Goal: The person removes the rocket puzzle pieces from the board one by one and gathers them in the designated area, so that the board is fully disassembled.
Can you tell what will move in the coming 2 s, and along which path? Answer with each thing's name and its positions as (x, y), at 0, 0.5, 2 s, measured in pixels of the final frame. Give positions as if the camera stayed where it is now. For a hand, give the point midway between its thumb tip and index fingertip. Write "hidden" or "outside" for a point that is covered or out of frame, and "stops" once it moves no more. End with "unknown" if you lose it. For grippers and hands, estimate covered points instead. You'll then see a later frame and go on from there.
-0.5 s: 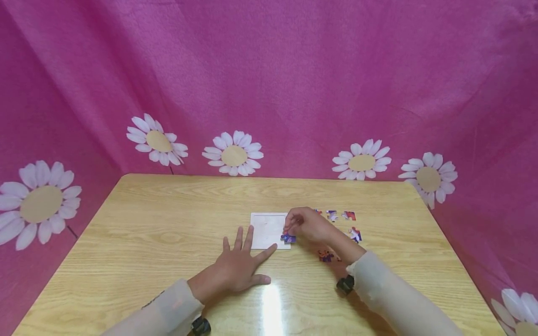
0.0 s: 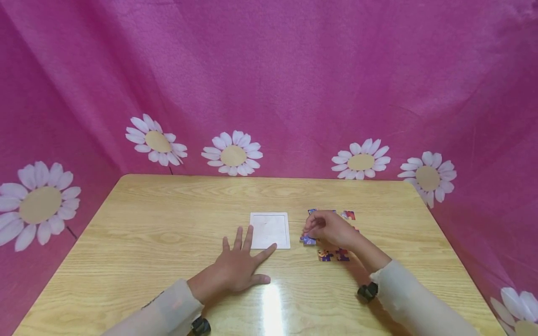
purple-blue jigsaw puzzle piece: (308, 240) (328, 244) (361, 255)
right hand: (309, 229) (328, 234) (358, 245)

